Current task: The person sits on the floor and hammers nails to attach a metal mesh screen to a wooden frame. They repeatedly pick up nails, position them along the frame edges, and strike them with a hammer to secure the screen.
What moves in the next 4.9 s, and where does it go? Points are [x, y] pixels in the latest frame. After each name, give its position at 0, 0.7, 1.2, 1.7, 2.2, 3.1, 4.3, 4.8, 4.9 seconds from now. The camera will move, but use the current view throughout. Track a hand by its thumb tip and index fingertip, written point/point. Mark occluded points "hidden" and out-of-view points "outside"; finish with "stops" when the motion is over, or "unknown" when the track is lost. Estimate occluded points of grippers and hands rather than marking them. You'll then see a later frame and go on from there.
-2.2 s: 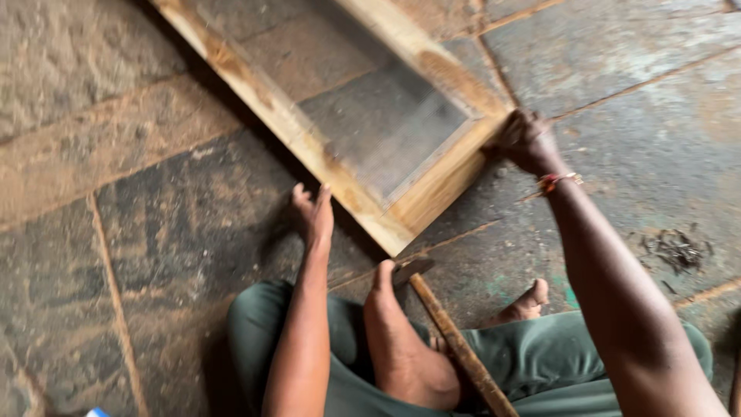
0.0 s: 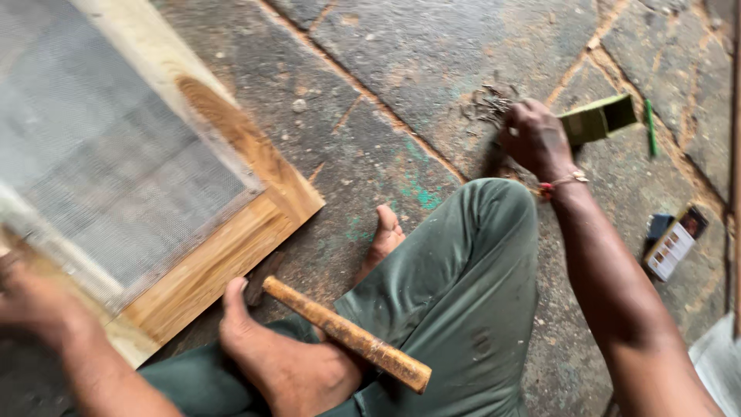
wooden frame with metal mesh screen: [98, 162] [127, 208] stops
wooden-handled hammer: [333, 324] [333, 324] [333, 324] [333, 324] [364, 316] [372, 287] [266, 142] [294, 183] [298, 188]
small metal nail: hidden [316, 259] [297, 271] hidden hidden hidden [231, 200] stops
left hand: [6, 250]/outside [318, 267]/[313, 246] [286, 279]/[289, 259] [236, 234]/[241, 220] [233, 193]/[233, 203] [229, 194]/[228, 206] [234, 199]/[231, 204] stops
right hand: [506, 127]/[512, 124] [339, 272]/[330, 260] [314, 271]/[309, 261] [302, 296]/[304, 265] [353, 305]/[343, 268] [367, 269]/[355, 230] [276, 145]/[257, 132] [315, 179]/[293, 157] [317, 184]/[296, 161]

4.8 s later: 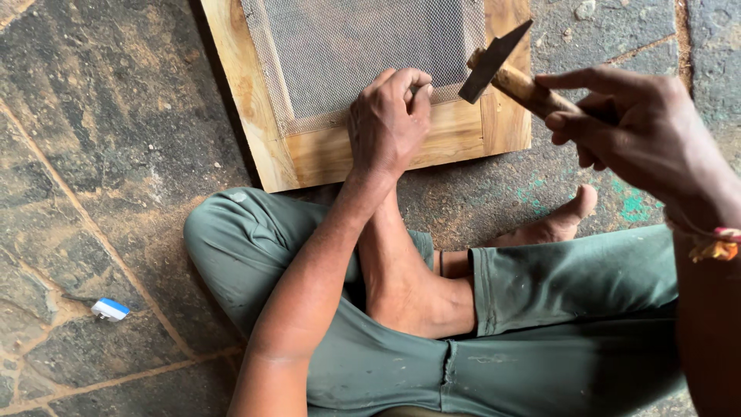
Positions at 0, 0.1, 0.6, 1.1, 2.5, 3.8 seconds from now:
wooden-handled hammer: [579, 118] [583, 128] [575, 137] [556, 133] [516, 147] [549, 115]
left hand: [425, 87]/[425, 87] [425, 92]/[422, 87] [427, 92]/[422, 88] [428, 96]/[424, 95] [357, 68]/[322, 35] [372, 60]/[317, 22]
right hand: [553, 119]/[542, 78] [553, 126]/[544, 84] [550, 137]/[545, 92] [536, 132]/[536, 93] [498, 128]/[494, 100] [500, 81]/[459, 69]

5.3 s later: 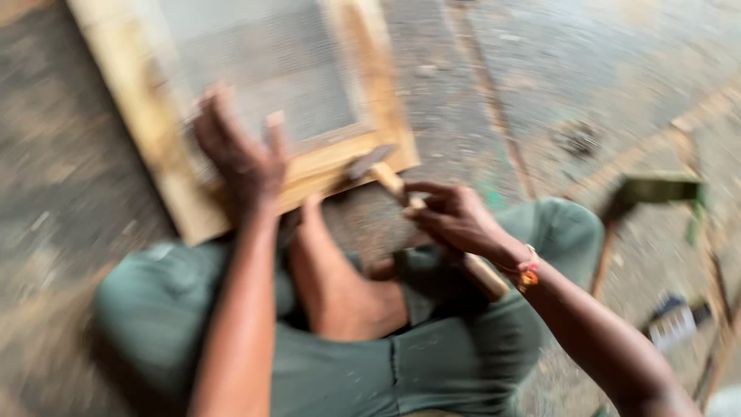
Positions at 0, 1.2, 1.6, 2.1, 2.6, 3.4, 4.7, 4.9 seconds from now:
wooden-handled hammer: [426, 217] [424, 217] [424, 217] [424, 217] [424, 212] [427, 210] [314, 140] [311, 140]
small metal nail: hidden hidden [390, 228] hidden hidden hidden [240, 157] [240, 158]
left hand: [275, 114]/[217, 87] [265, 118]/[238, 97] [387, 235]/[386, 222] [272, 201]/[277, 187] [232, 154]/[229, 161] [227, 152]/[225, 159] [236, 154]/[231, 163] [237, 152]/[230, 164]
right hand: [416, 214]/[407, 198] [561, 171]/[563, 164] [408, 237]/[403, 223] [370, 218]/[372, 203] [406, 207]/[418, 181] [404, 214]/[416, 190] [294, 145]/[269, 120] [287, 139]/[272, 121]

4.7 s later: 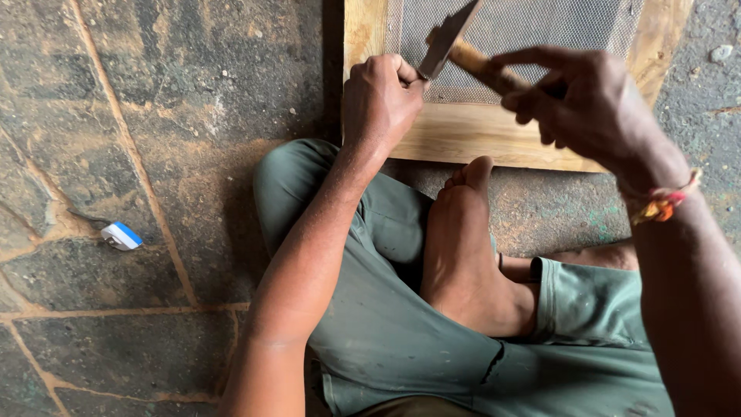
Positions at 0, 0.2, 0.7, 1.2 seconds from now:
wooden-handled hammer: [542, 100] [539, 99] [543, 100] [552, 148]
right hand: [509, 96]/[494, 54] [508, 86]/[496, 57] [511, 93]/[501, 53] [525, 139]/[527, 92]

